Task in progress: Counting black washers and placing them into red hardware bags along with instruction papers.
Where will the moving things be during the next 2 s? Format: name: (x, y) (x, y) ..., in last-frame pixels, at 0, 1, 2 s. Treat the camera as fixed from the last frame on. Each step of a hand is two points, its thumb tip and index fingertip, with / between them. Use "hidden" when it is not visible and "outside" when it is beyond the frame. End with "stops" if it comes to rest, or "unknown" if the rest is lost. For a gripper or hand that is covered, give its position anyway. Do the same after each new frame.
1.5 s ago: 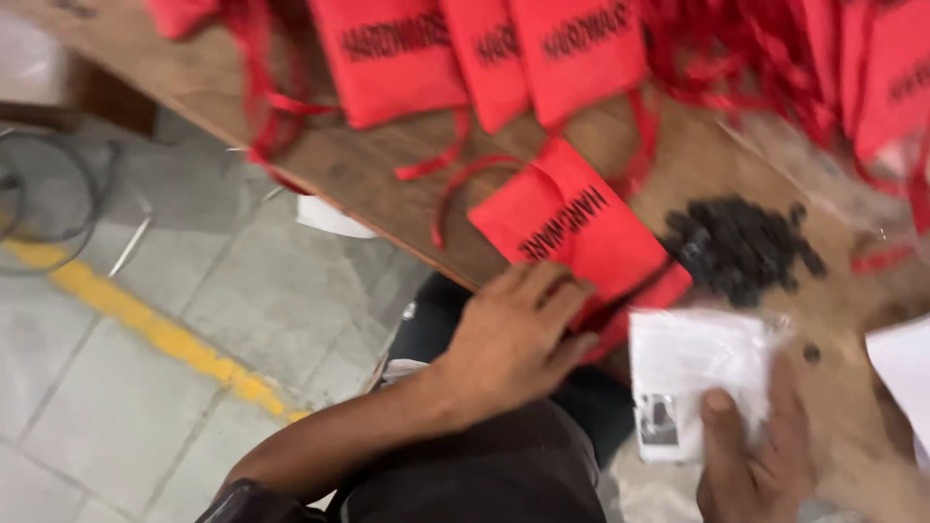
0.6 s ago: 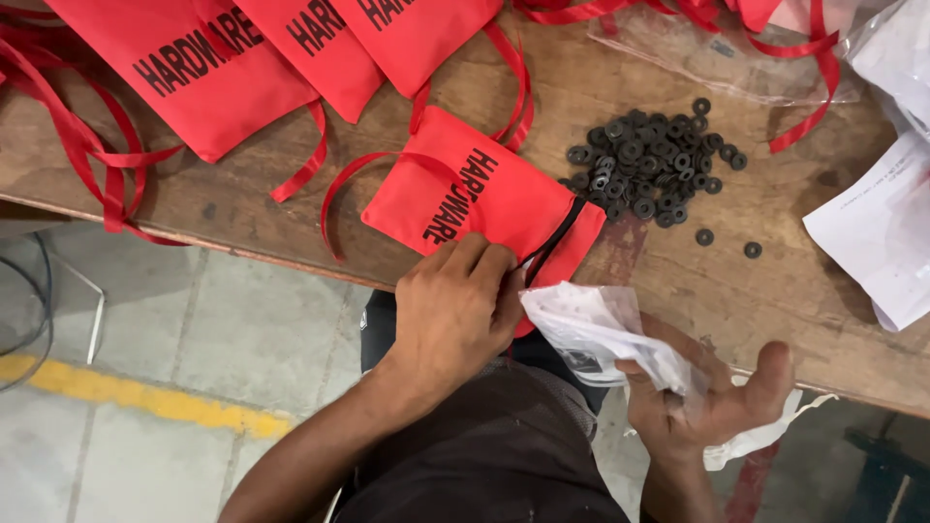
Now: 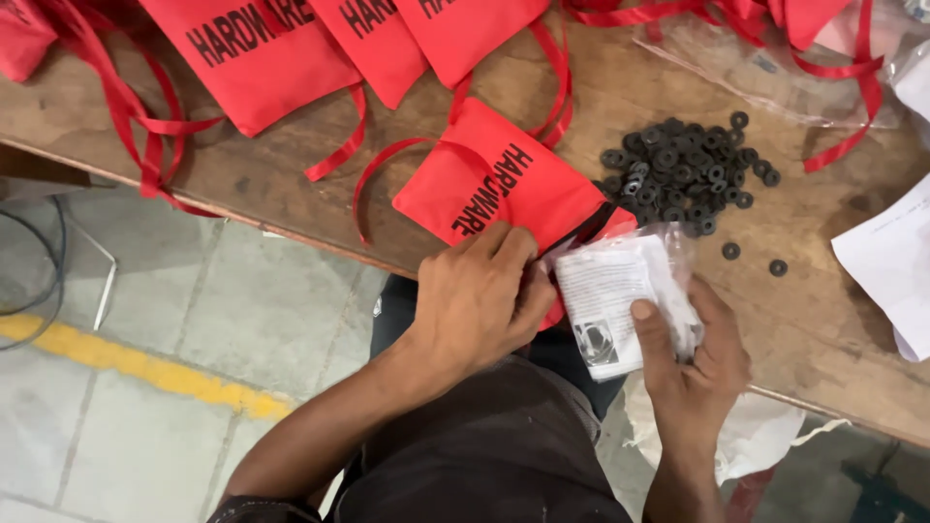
instruction papers in clear plastic sleeve: (622, 302) (574, 317) hidden
left hand: (539, 270)/(521, 260) (574, 278)/(567, 260) (566, 277)/(579, 245)
right hand: (640, 312)/(683, 284) (601, 291)/(590, 252) (567, 291)/(580, 259)

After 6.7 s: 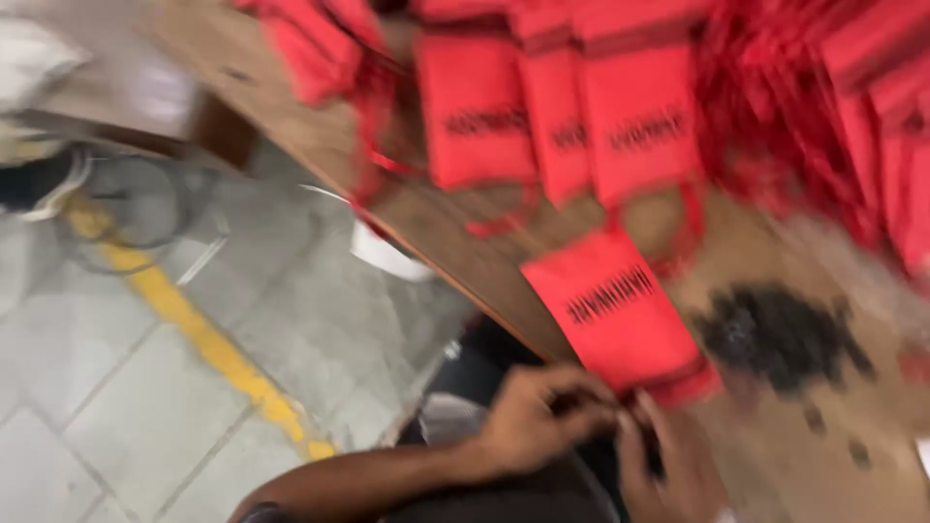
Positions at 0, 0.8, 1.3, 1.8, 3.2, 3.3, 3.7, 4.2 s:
red HARDWARE zip bag: (618, 317) (654, 306) (848, 412) outside hidden hidden hidden hidden
left hand: (608, 414)/(607, 400) (595, 390)/(598, 378) unknown
right hand: (628, 419)/(646, 395) (753, 383)/(799, 391) (880, 453)/outside outside unknown

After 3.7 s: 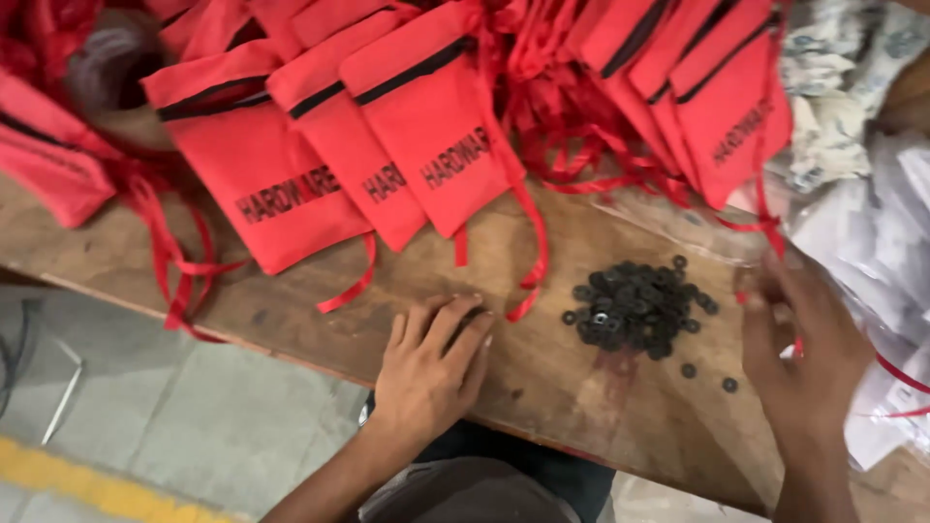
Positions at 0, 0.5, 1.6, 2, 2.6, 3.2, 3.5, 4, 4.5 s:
red HARDWARE zip bag: (734, 109) (715, 51) (613, 221) (518, 303) (526, 313) (556, 283) stops
left hand: (484, 346)/(490, 315) (485, 346)/(486, 321) (465, 345)/(446, 307) (537, 364)/(541, 319) (542, 373)/(536, 311) (580, 396)/(583, 345) (594, 409)/(602, 364) (611, 435)/(613, 371) (626, 420)/(629, 359)
right hand: (760, 298)/(769, 266) (763, 83)/(731, 58) (668, 180)/(671, 137) (599, 308)/(594, 260) (675, 302)/(679, 276) (666, 286)/(672, 272) (662, 326)/(668, 306) (642, 325)/(654, 306) (684, 345)/(680, 337)

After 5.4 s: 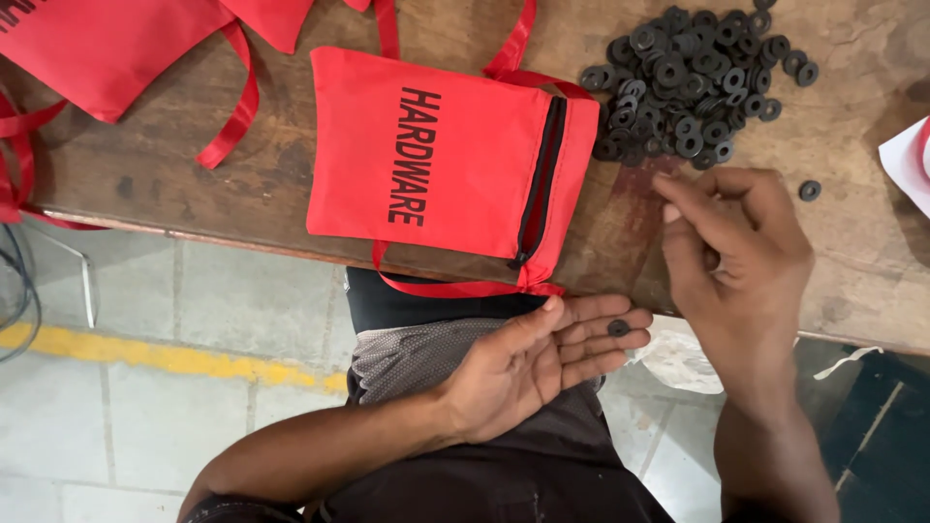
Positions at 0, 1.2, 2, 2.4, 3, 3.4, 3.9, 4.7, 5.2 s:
black washer: (618, 328) (623, 302) (628, 289) (624, 302) (617, 295) (627, 292) (623, 302) (621, 294) (620, 285)
black washer: hidden hidden hidden hidden hidden hidden hidden (635, 299) (603, 313)
left hand: (556, 296)/(630, 302) (544, 284)/(630, 275) (525, 258)/(632, 262) (530, 272)/(628, 275) (521, 269)/(624, 269) (522, 260)/(625, 265) (520, 265)/(627, 272) (516, 263)/(623, 264) (519, 257)/(621, 256)
right hand: (674, 214)/(668, 185) (644, 285)/(654, 262) (724, 237)/(737, 211) (627, 206)/(642, 167) (646, 271)/(648, 244) (646, 285)/(645, 254) (661, 211)/(673, 181) (635, 315)/(648, 307) (691, 306)/(709, 293)

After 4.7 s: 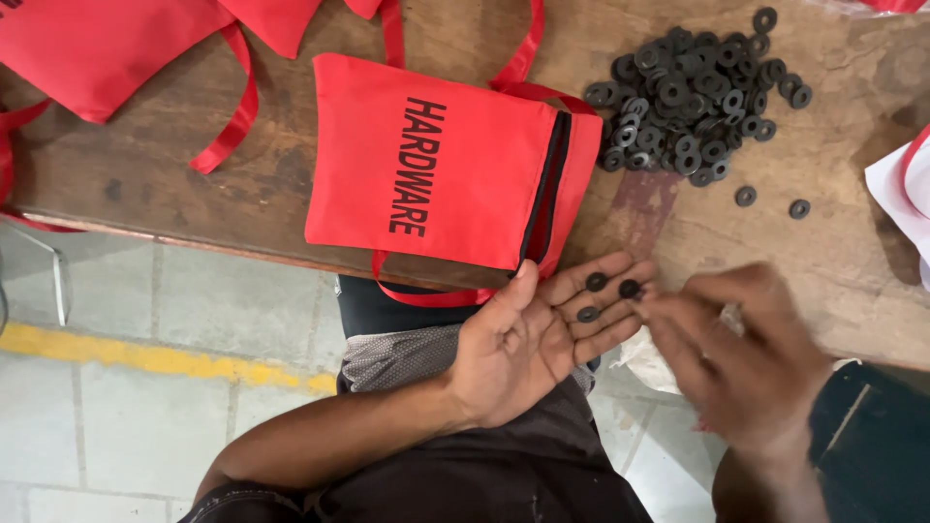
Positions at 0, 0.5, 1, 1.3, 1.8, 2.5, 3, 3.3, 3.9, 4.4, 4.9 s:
black washer: (641, 295) (610, 308) (609, 315) stops
right hand: (640, 311)/(654, 303) (696, 302)/(716, 288) (661, 196)/(680, 166) (642, 177)/(662, 169) (677, 296)/(674, 280) (722, 267)/(717, 249) (654, 192)/(645, 168) (635, 184)/(621, 160) (637, 231)/(639, 194) (631, 235)/(644, 213) (600, 329)/(598, 277)

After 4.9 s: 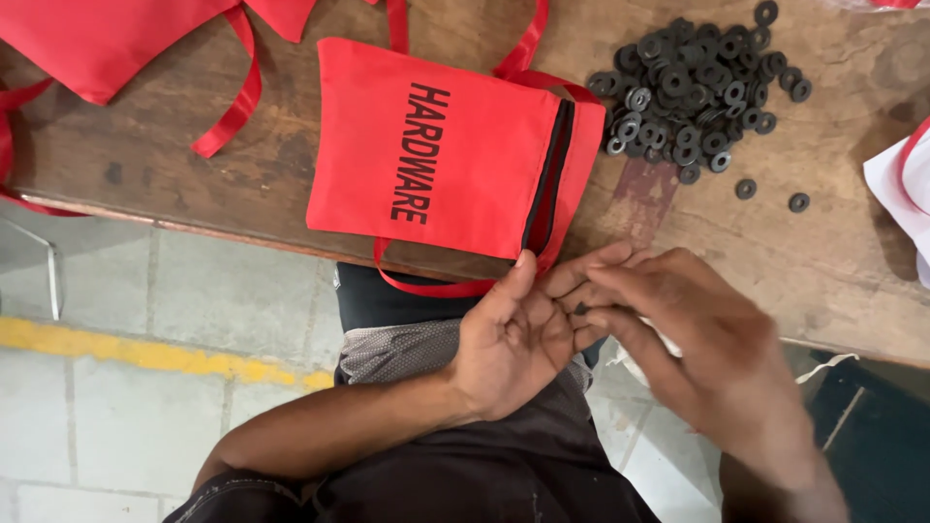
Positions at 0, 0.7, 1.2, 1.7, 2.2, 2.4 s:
left hand: (522, 249)/(624, 251) (508, 239)/(627, 247) (508, 237)/(624, 246) (501, 233)/(620, 241) (506, 235)/(626, 242) (510, 236)/(626, 245)
right hand: (601, 321)/(600, 269) (644, 306)/(659, 284) (558, 379)/(553, 304) (553, 375)/(584, 303) (587, 350)/(636, 282) (605, 327)/(661, 259)

